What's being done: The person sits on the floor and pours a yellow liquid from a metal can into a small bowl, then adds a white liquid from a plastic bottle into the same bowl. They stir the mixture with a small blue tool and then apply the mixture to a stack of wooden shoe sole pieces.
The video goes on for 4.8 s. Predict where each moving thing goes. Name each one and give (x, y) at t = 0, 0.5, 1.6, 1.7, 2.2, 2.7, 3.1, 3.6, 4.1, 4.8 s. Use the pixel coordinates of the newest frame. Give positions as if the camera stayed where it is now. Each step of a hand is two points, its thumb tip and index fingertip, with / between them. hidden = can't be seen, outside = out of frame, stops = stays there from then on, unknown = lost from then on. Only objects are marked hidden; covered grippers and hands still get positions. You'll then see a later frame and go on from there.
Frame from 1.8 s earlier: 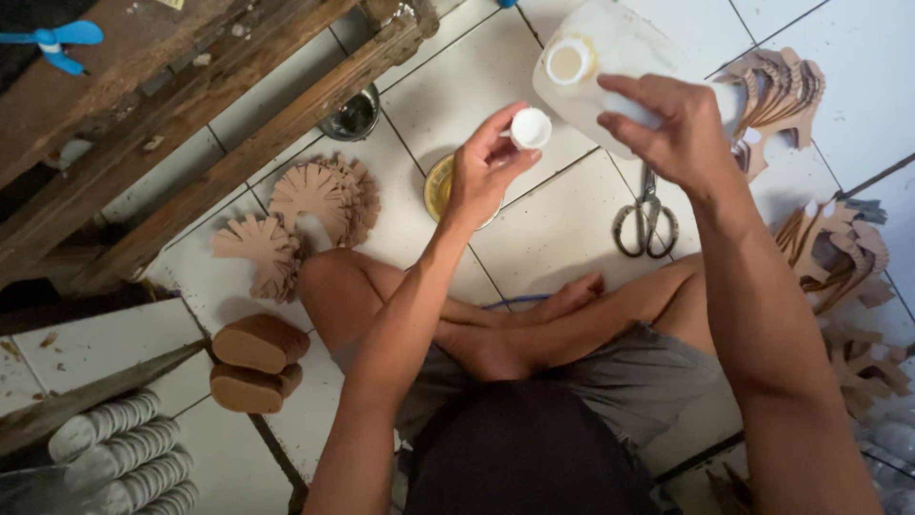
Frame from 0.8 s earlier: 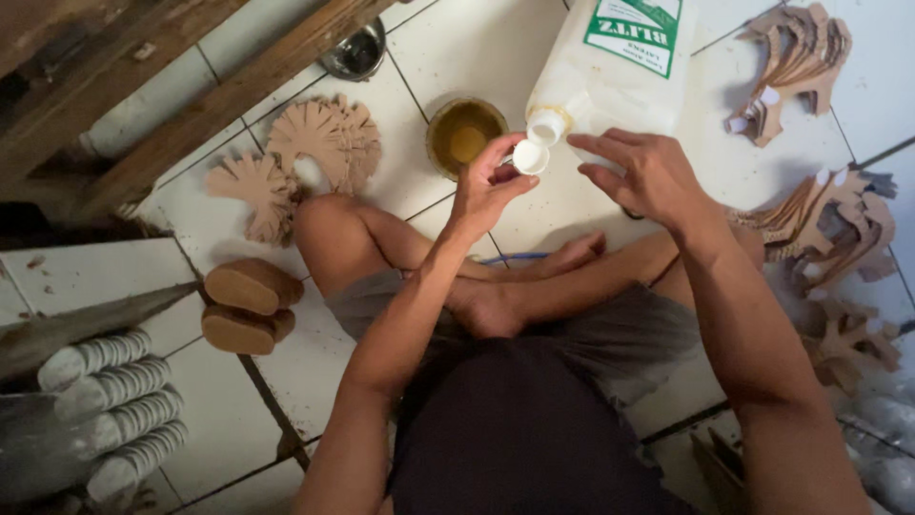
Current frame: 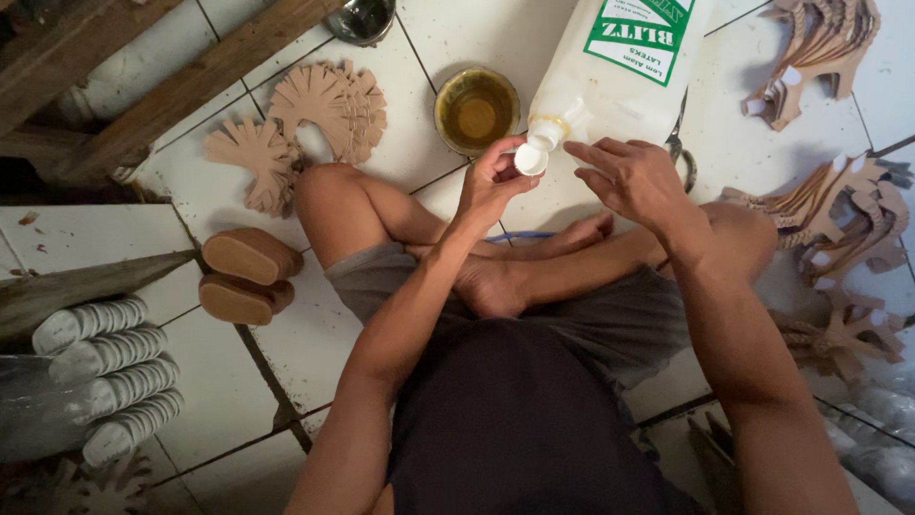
white plastic jug with green label: (626, 66) (615, 78) (604, 72) (603, 74) (603, 80) (608, 86) (609, 91) stops
small white bottle cap: (530, 159) (529, 168) (514, 166) (515, 167) (516, 174) (524, 179) (529, 184) stops
left hand: (536, 180)/(528, 141) (533, 188)/(528, 151) (516, 185)/(510, 150) (518, 187)/(513, 151) (518, 195)/(514, 158) (526, 198)/(523, 165) (530, 202)/(526, 168) stops
right hand: (581, 173)/(567, 144) (577, 182)/(563, 157) (554, 186)/(542, 156) (553, 187)/(542, 160) (555, 192)/(543, 167) (565, 193)/(551, 170) (571, 195)/(556, 174) stops

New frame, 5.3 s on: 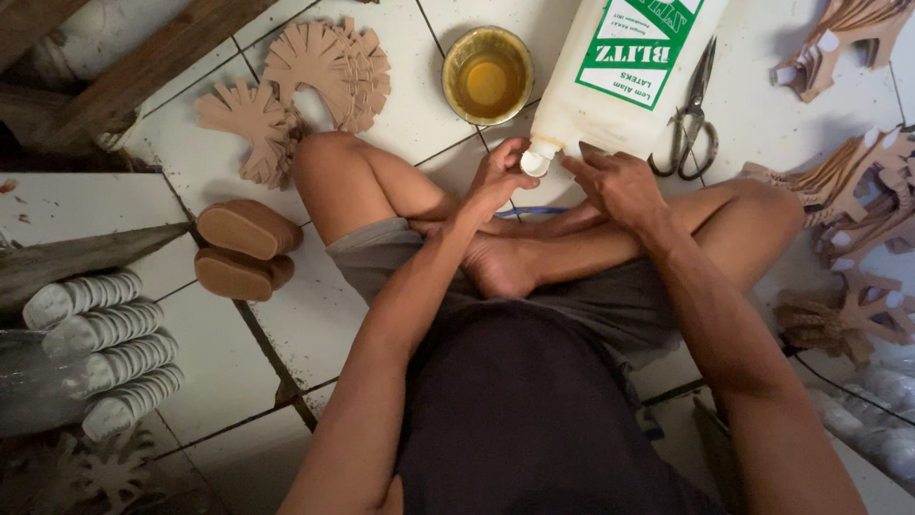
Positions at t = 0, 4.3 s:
small white bottle cap: (535, 163) (496, 51)
left hand: (539, 182)/(535, 143) (493, 70)/(501, 17)

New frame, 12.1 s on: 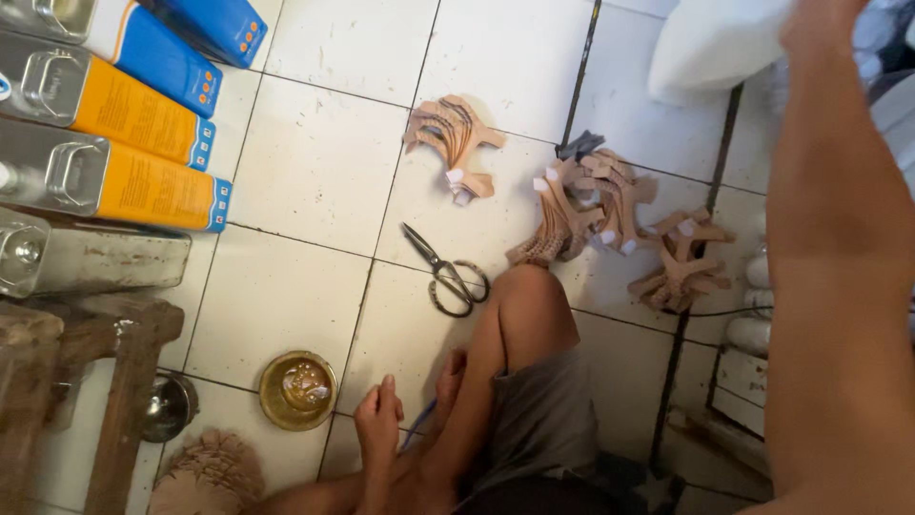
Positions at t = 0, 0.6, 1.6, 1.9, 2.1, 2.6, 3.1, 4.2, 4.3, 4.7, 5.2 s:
white plastic jug with green label: (715, 46) hidden (687, 250) (687, 250) (687, 250) (687, 250) hidden hidden hidden hidden hidden
black metal scissors: (443, 270) (443, 270) (435, 275) (627, 294) hidden hidden hidden hidden hidden hidden hidden
small blue stirring brush: (420, 421) (420, 421) (386, 376) (430, 358) (412, 373) (417, 358) (421, 369) (307, 374) (306, 385) (310, 381) (324, 385)
small yellowish bowl: (297, 391) (297, 391) (297, 391) (297, 391) (297, 391) (297, 391) (297, 391) (306, 366) (307, 366) (313, 368) (312, 379)
left hand: (390, 379)/(395, 403) (396, 397)/(389, 399) (395, 382)/(390, 366) (429, 377)/(432, 364) (418, 381)/(419, 366) (422, 369)/(427, 361) (426, 373)/(423, 361) (295, 389)/(293, 379) (298, 391)/(295, 380) (303, 392)/(298, 380) (293, 405)/(290, 392)

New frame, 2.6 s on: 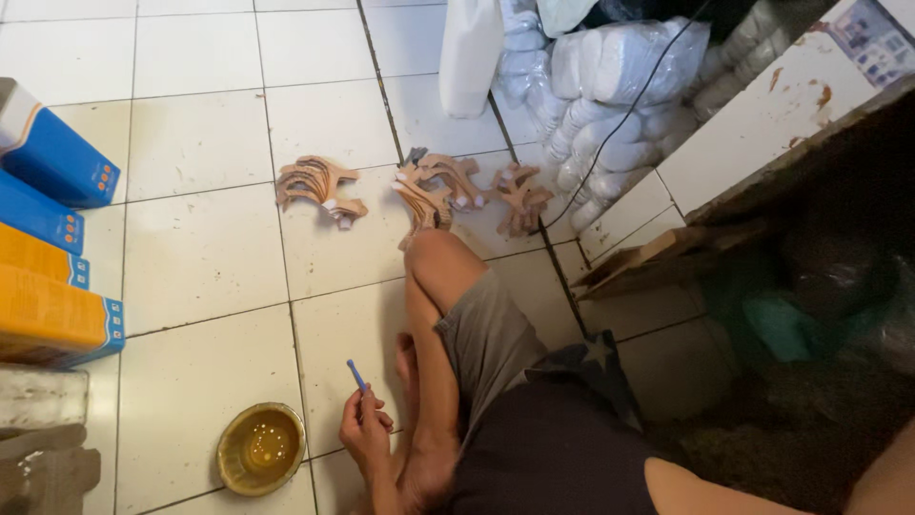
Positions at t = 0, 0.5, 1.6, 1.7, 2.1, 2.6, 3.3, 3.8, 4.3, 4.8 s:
small blue stirring brush: (359, 382) (365, 384) (255, 443) (257, 457) (261, 452) (278, 450) (266, 448) (268, 460) stops
left hand: (368, 394)/(370, 388) (371, 388)/(365, 379) (248, 489)/(242, 484) (252, 489)/(245, 485) (258, 489)/(248, 482) (251, 506)/(243, 499) (260, 491)/(244, 490) (263, 491)/(246, 491) (257, 501)/(241, 500) (261, 503)/(232, 510)
right hand: (608, 243)/(616, 213) (443, 300)/(424, 271) (278, 427)/(262, 429) (280, 432)/(267, 434) (287, 439)/(276, 442) (302, 438)/(299, 436) (289, 432)/(279, 433) (286, 442)/(274, 442) (283, 449)/(270, 452) (281, 448)/(268, 450)

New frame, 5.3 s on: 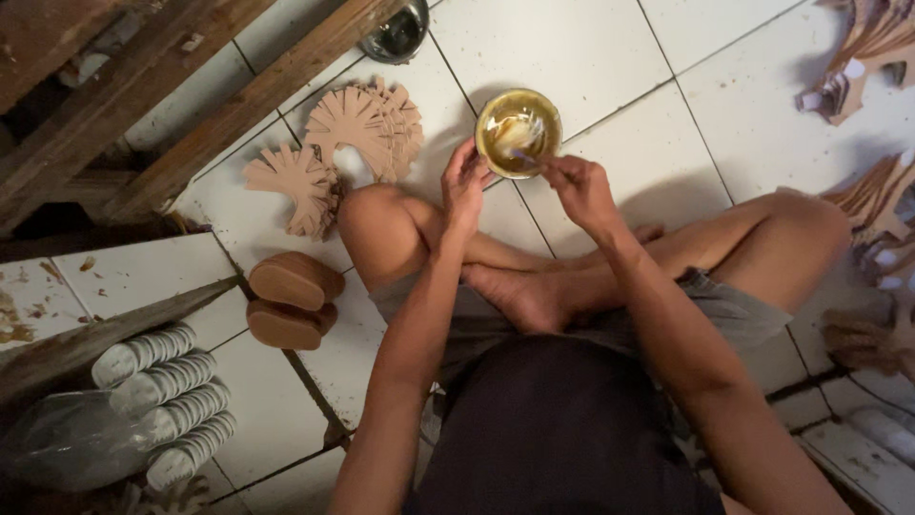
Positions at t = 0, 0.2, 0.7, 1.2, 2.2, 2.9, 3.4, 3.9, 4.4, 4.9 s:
small blue stirring brush: (532, 160) (546, 155) (534, 152) (541, 159) (561, 163) (562, 175) (564, 174) (576, 164) stops
small yellowish bowl: (518, 133) (521, 136) (524, 133) (529, 139) (539, 149) (542, 150) (545, 155) (548, 161) stops
left hand: (486, 151)/(480, 129) (486, 150)/(482, 130) (491, 147)/(482, 122) (494, 147)/(490, 129) (504, 161)/(504, 151) (508, 166)/(508, 156) (513, 166)/(516, 157) (513, 166)/(513, 157) (512, 176)/(513, 168) (525, 185)/(523, 173)
right hand: (549, 161)/(546, 155) (549, 162)/(541, 149) (552, 157)/(546, 141) (567, 165)/(553, 153) (571, 176)/(559, 164) (573, 177)/(569, 165) (582, 174)/(578, 162) (583, 183)/(581, 169) (586, 192)/(581, 185) (588, 196)/(582, 186)

